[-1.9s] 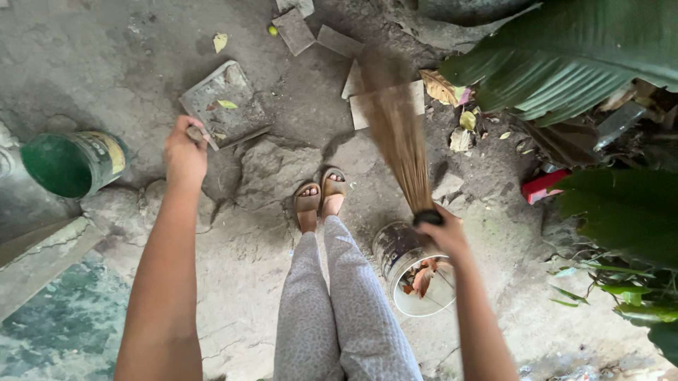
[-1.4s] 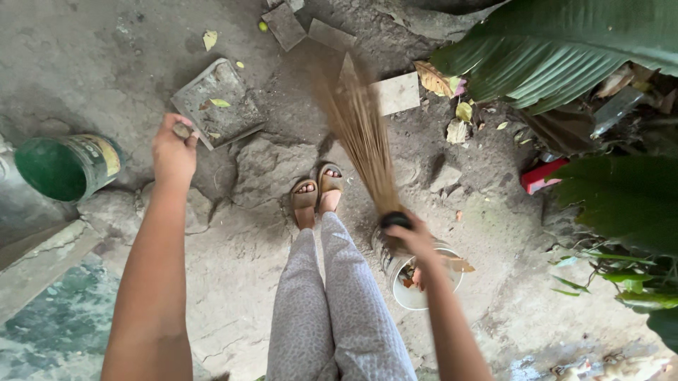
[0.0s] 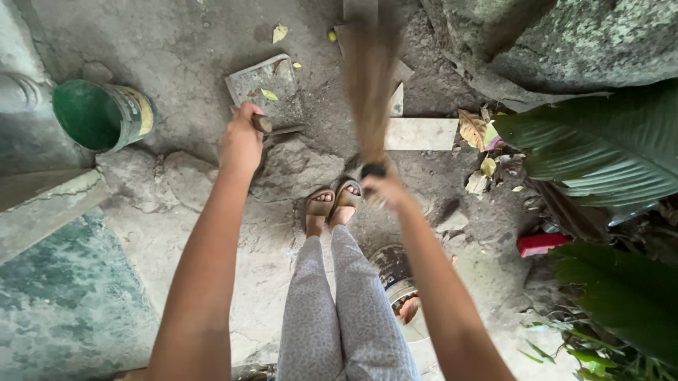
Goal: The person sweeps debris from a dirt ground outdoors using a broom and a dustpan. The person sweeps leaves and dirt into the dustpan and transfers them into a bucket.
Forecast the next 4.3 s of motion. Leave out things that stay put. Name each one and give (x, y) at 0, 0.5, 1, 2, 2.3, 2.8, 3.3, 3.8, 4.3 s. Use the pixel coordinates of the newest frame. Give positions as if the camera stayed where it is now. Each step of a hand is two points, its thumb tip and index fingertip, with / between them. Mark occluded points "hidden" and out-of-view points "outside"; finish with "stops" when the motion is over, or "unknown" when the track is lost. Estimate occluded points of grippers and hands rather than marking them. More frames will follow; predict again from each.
stick broom: (371, 106) (388, 161) (372, 161) (320, 178) (376, 135) (309, 132) (339, 54) (322, 148) (327, 174)
dustpan with wooden handle: (264, 95) (264, 96) (264, 98) (261, 92) (251, 98) (219, 97) (222, 100) (211, 92) (236, 90)
small round green fruit: (332, 36) (332, 36) (332, 36) (332, 36) (332, 36) (293, 44) (264, 84) (227, 94) (258, 90)
left hand: (259, 126)/(257, 115) (258, 125)/(255, 113) (260, 126)/(257, 113) (265, 121)/(261, 109) (231, 129)/(223, 119) (207, 133)/(194, 126) (207, 132)/(195, 126) (218, 131)/(206, 117) (228, 135)/(220, 133)
right hand: (361, 188)/(375, 156) (387, 245)/(400, 218) (426, 234)/(413, 216) (335, 259)/(344, 231) (418, 219)/(420, 185) (346, 215)/(349, 188) (344, 128)/(354, 107) (373, 231)/(366, 216) (362, 271)/(370, 240)

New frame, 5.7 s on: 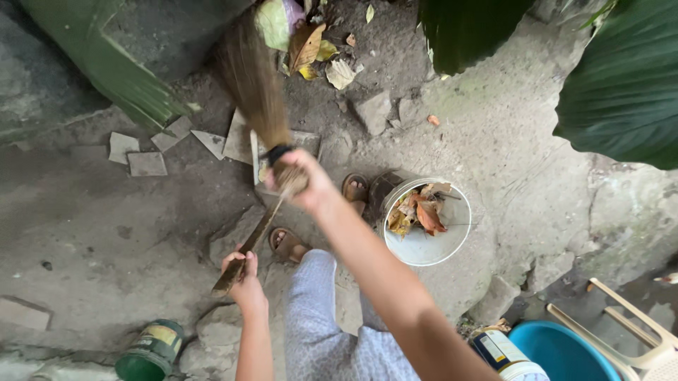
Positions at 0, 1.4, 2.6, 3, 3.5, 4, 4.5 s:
stick broom: (263, 106) (316, 143) (347, 126) (340, 118) (353, 130) (371, 153) (428, 174)
dustpan with wooden handle: (284, 169) (270, 160) (298, 166) (291, 166) (316, 171) (308, 171) (320, 172)
small round green fruit: hidden hidden (307, 156) (307, 155) (324, 162) (310, 164) (320, 165)
left hand: (252, 257)/(243, 259) (254, 251)/(243, 253) (263, 252)/(255, 253) (265, 246)/(257, 248) (273, 247)/(266, 247) (258, 247)/(251, 248) (252, 254)/(245, 255)
right hand: (285, 153)/(275, 154) (304, 197)/(283, 191) (362, 168)/(347, 166) (346, 168)/(333, 161) (372, 174)/(357, 172) (367, 192)/(350, 186) (421, 185)/(413, 177)

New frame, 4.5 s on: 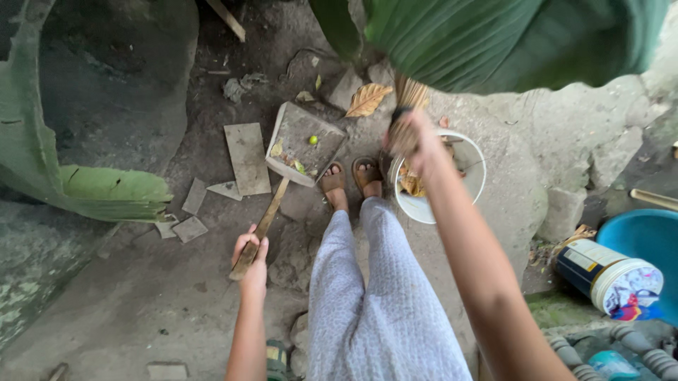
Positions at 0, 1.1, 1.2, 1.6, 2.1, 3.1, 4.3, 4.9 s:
stick broom: (409, 106) (390, 155) (405, 166) (446, 145) (412, 167) (417, 146) (388, 65) (384, 79)
dustpan with wooden handle: (303, 146) (311, 160) (312, 164) (318, 164) (319, 167) (343, 154) (371, 132) (401, 129)
small round green fruit: (312, 140) (324, 156) (324, 159) (328, 159) (330, 162) (353, 144) hidden (398, 121)
left hand: (266, 240)/(258, 243) (262, 244)/(254, 245) (258, 246)/(250, 248) (266, 241)/(258, 243) (268, 234)/(261, 235) (299, 226)/(291, 227) (351, 212)/(343, 214) (359, 212)/(353, 212)
right hand: (402, 119)/(398, 116) (404, 211)/(395, 212) (406, 227)/(395, 228) (459, 173)/(442, 177) (431, 186)/(417, 186) (428, 194)/(410, 198) (405, 89)/(383, 97) (390, 108)/(368, 111)

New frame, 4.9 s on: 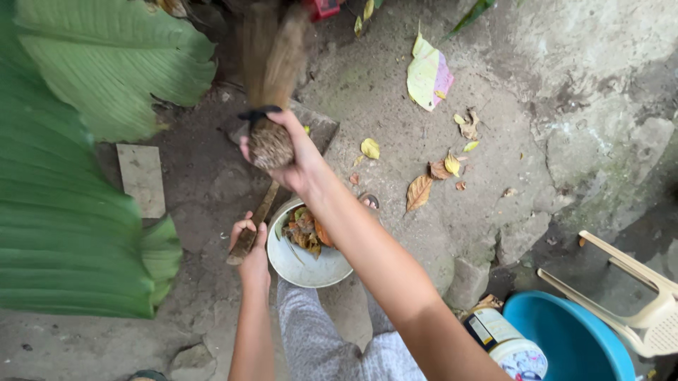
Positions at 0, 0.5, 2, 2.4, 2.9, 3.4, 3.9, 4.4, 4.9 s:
stick broom: (270, 85) (275, 89) (360, 83) (321, 126) (308, 144) (313, 129) (304, 114) (343, 120) (313, 87)
dustpan with wooden handle: (309, 138) (272, 151) (318, 137) (307, 158) (303, 159) (297, 159) (293, 157) (301, 150) (295, 148)
small round green fruit: (306, 129) hidden (330, 131) hidden hidden hidden hidden (315, 144) (318, 144)
left hand: (264, 227)/(256, 228) (267, 227)/(258, 228) (292, 221)/(283, 223) (292, 220)/(283, 223) (294, 228)/(286, 231) (289, 228)/(280, 231) (285, 227)/(276, 230) (284, 226)/(275, 230) (285, 231)/(276, 236)
right hand: (274, 118)/(261, 119) (301, 121)/(281, 125) (381, 155)/(396, 145) (382, 195)/(393, 171) (323, 209)/(307, 211) (338, 161)/(328, 168) (334, 140)/(315, 145) (356, 153)/(340, 148) (321, 103)/(308, 105)

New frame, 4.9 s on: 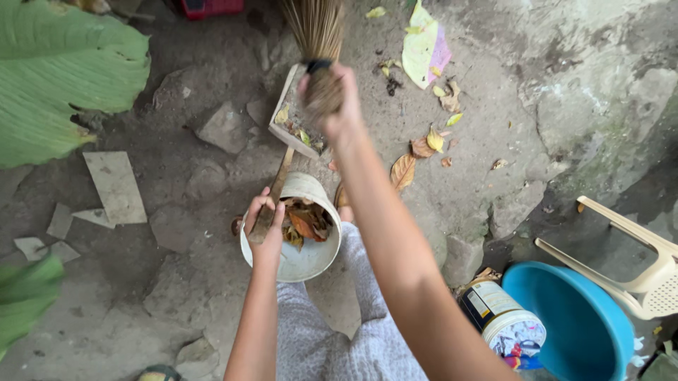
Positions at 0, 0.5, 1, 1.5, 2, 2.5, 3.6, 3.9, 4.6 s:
stick broom: (320, 48) (390, 64) (356, 109) (354, 196) (352, 182) (398, 158) (429, 203) (423, 208) (416, 214)
dustpan with wooden handle: (297, 116) (313, 118) (295, 132) (259, 115) (282, 104) (215, 99) (239, 126) (230, 122) (281, 228)
small round green fruit: (321, 113) (324, 113) (308, 123) (274, 101) (296, 94) (250, 127) (266, 157) (252, 159) (266, 268)
left hand: (283, 205)/(273, 209) (282, 205)/(271, 208) (235, 218)/(227, 220) (213, 210)/(200, 214) (191, 205)/(180, 214) (137, 218)/(121, 233) (138, 199)/(120, 203) (145, 201)/(128, 205) (261, 232)/(242, 216)
right hand: (329, 66)/(313, 69) (417, 104)/(395, 107) (407, 165)/(387, 169) (395, 248)/(383, 254) (364, 230)/(354, 237) (379, 210)/(366, 210) (451, 247)/(428, 243) (448, 251)/(421, 249) (442, 251)/(417, 251)

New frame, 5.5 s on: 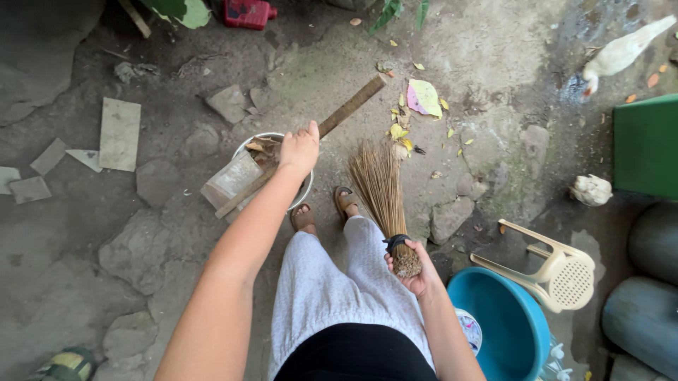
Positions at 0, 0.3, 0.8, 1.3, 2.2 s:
stick broom: (387, 206) (381, 208) (386, 210) (339, 218) (412, 194)
dustpan with wooden handle: (235, 182) (228, 209) (266, 199) (283, 115) (327, 102)
left hand: (308, 139)/(308, 123) (274, 149)/(271, 143) (196, 227)/(188, 223) (212, 186)/(198, 188) (245, 135)/(236, 127)
right hand: (408, 241)/(390, 246) (407, 242)/(388, 250) (409, 226)/(391, 232) (366, 240)/(363, 252) (423, 227)/(408, 227)

